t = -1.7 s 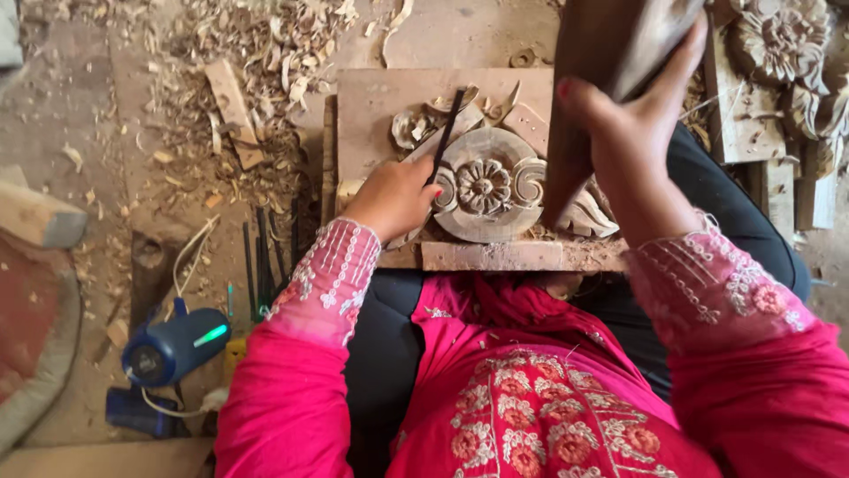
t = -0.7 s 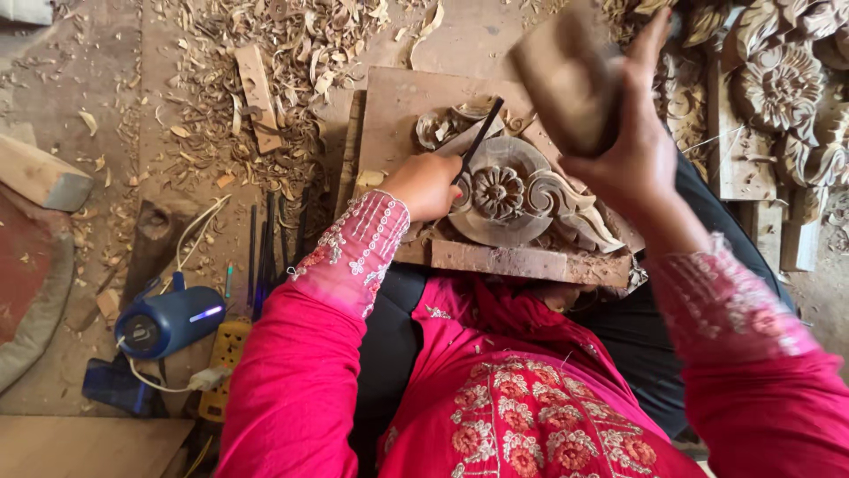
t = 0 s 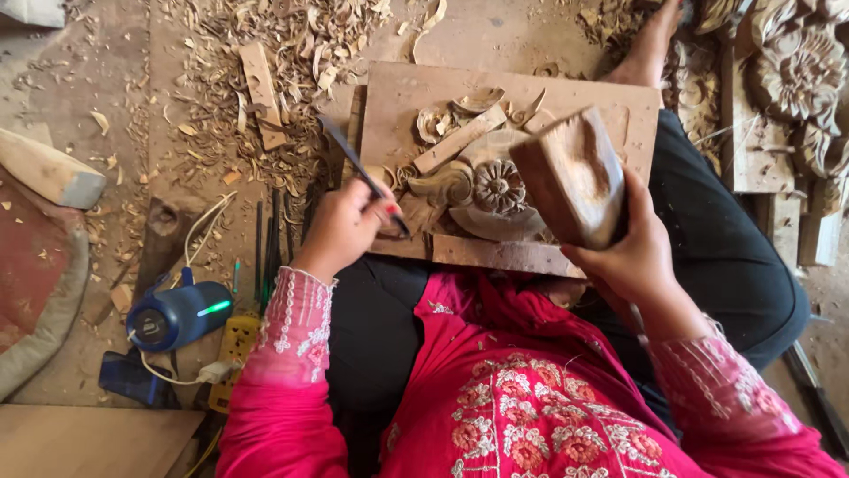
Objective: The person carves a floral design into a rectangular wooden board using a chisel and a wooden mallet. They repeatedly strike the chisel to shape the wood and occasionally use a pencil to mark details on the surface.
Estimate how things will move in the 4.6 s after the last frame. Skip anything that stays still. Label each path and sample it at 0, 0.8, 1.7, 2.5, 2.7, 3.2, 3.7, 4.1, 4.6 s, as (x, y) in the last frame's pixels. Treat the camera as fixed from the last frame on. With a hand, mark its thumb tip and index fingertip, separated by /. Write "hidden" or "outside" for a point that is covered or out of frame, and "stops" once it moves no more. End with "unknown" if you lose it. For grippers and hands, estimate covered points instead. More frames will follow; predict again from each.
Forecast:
wooden mallet: (573, 183) (670, 115) (683, 105) (622, 121) (558, 163) (704, 219) (659, 196) (659, 204) (662, 150)
thin dark metal chisel: (362, 174) (475, 165) (475, 151) (477, 159) (464, 186) (432, 255) (468, 183) (517, 165) (553, 170)
left hand: (395, 200)/(394, 198) (433, 192)/(442, 181) (439, 198)/(438, 184) (432, 199)/(438, 190) (414, 206)/(418, 203) (438, 281)/(427, 275) (505, 195)/(497, 190) (547, 183)/(537, 180) (565, 184)/(555, 181)
right hand: (565, 246)/(623, 164) (589, 198)/(681, 127) (586, 188)/(636, 115) (580, 198)/(661, 114) (564, 225)/(610, 139) (671, 276)/(761, 216) (661, 259)/(722, 192) (657, 263)/(730, 190) unknown

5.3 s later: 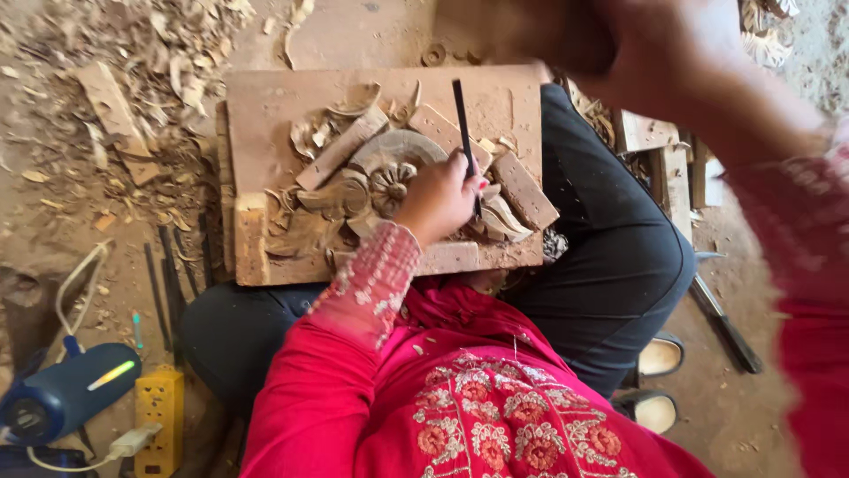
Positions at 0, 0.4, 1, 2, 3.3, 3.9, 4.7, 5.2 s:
wooden mallet: (524, 29) (624, 29) (587, 69) (658, 45) (551, 95) (600, 105) (593, 57) (489, 78)
thin dark metal chisel: (467, 149) (482, 143) (467, 132) (476, 161) (446, 186) (449, 173) (452, 155) (466, 155)
left hand: (479, 176)/(472, 172) (482, 182)/(479, 171) (486, 170)/(472, 167) (491, 190)/(481, 181) (454, 186)/(452, 183) (489, 238)/(489, 230) (482, 168)/(470, 171) (486, 166)/(474, 165)
right hand: (571, 77)/(580, 14) (591, 70)/outside (589, 145)/(649, 33) (589, 80)/outside (572, 170)/(608, 54) (604, 186)/(673, 75) (573, 118)/(626, 10) (549, 89)/(527, 1)

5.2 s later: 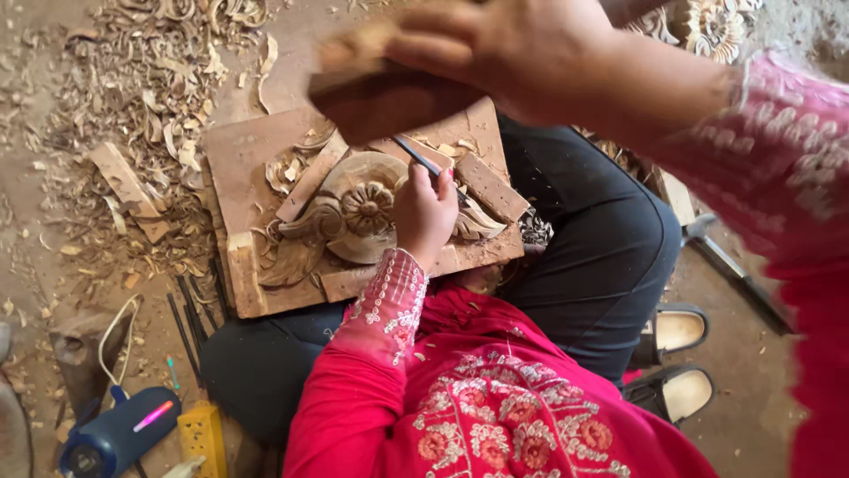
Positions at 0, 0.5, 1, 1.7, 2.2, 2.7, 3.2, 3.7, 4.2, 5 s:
wooden mallet: (398, 93) (393, 51) (416, 109) (452, 84) (421, 59) (398, 112) (528, 115) (543, 174) (452, 229) (501, 197)
thin dark metal chisel: (424, 162) (418, 157) (411, 177) (443, 176) (435, 172) (436, 178) (302, 218) (214, 295) (232, 321) hidden
short teal pencil: (172, 372) (172, 372) (172, 372) (172, 372) (172, 372) (172, 372) (172, 372) (172, 372) (172, 372) (184, 354)
left hand: (446, 168)/(435, 170) (446, 168)/(437, 172) (445, 182)/(440, 181) (468, 184)/(458, 188) (466, 182)/(457, 186) (464, 183)/(455, 187) (310, 214)/(330, 208) (201, 287)/(234, 286) (217, 317)/(246, 311) (188, 349)/(182, 346)
right hand: (461, 90)/(410, 15) (462, 93)/(418, 25) (481, 148)/(435, 61) (505, 139)/(494, 45) (506, 110)/(467, 37) (482, 121)/(392, 67) (560, 181)/(579, 74) (551, 248)/(595, 148) (471, 278)/(480, 197) (506, 253)/(538, 175)

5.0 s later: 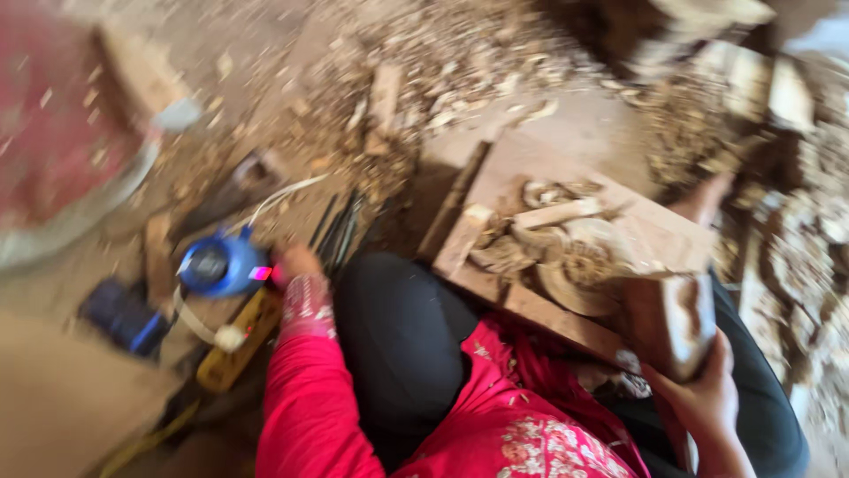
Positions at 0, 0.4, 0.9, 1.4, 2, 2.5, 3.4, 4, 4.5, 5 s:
wooden mallet: (670, 325) outside hidden hidden hidden hidden hidden hidden hidden hidden
short teal pencil: (302, 246) (311, 242) (360, 228) (631, 330) (654, 283) (659, 269) (651, 262) (646, 272) (638, 273) (629, 246)
left hand: (300, 245)/(293, 238) (325, 241)/(313, 240) (372, 227)/(362, 226) (616, 326)/(610, 322) (540, 198)/(528, 200) (527, 166)/(508, 140) (523, 160)/(507, 140) stops
right hand: (646, 369)/(713, 331) (815, 419)/outside (752, 457)/(773, 439) (641, 366)/(648, 342) (648, 284)/(645, 283) (640, 263)/(651, 264) (634, 259)/(644, 262) (624, 264)/(637, 267) (616, 272)/(629, 273) (613, 243)/(622, 246)

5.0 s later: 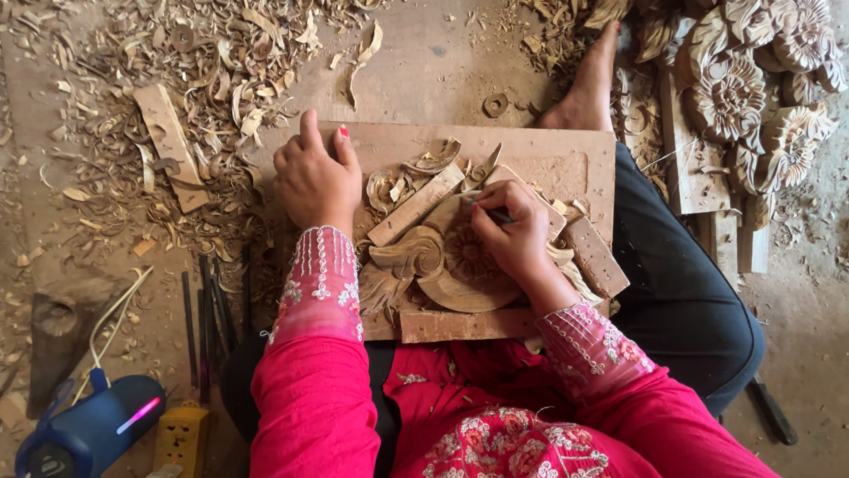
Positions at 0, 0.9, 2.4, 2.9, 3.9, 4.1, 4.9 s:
short teal pencil: (491, 210) (489, 212) (495, 233) (493, 232) (525, 223) (526, 226) (527, 233)
right hand: (477, 205)/(488, 206) (473, 207)/(485, 207) (479, 222)/(490, 224) (478, 231)/(489, 229) (519, 216)/(529, 220) (515, 217)/(526, 220) (513, 220)/(523, 225)

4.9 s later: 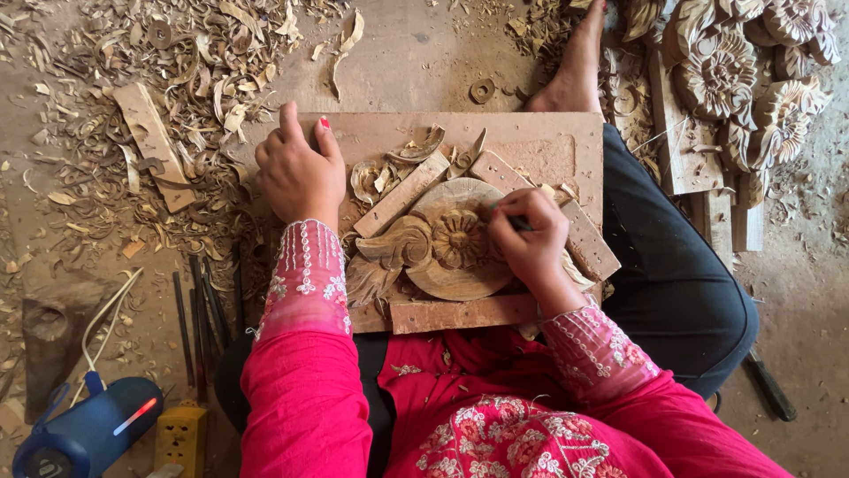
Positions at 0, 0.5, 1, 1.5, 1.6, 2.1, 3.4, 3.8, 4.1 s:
short teal pencil: (513, 222) (505, 222) (505, 220) (513, 211) (510, 214) (513, 233) (526, 229) (504, 221) (469, 205)
right hand: (498, 209)/(509, 213) (490, 219)/(500, 219) (491, 216)/(503, 216) (501, 206)/(511, 209) (501, 206)/(512, 211) (501, 230)/(511, 228) (510, 217)/(520, 219) (489, 212)/(499, 214) (450, 199)/(461, 197)

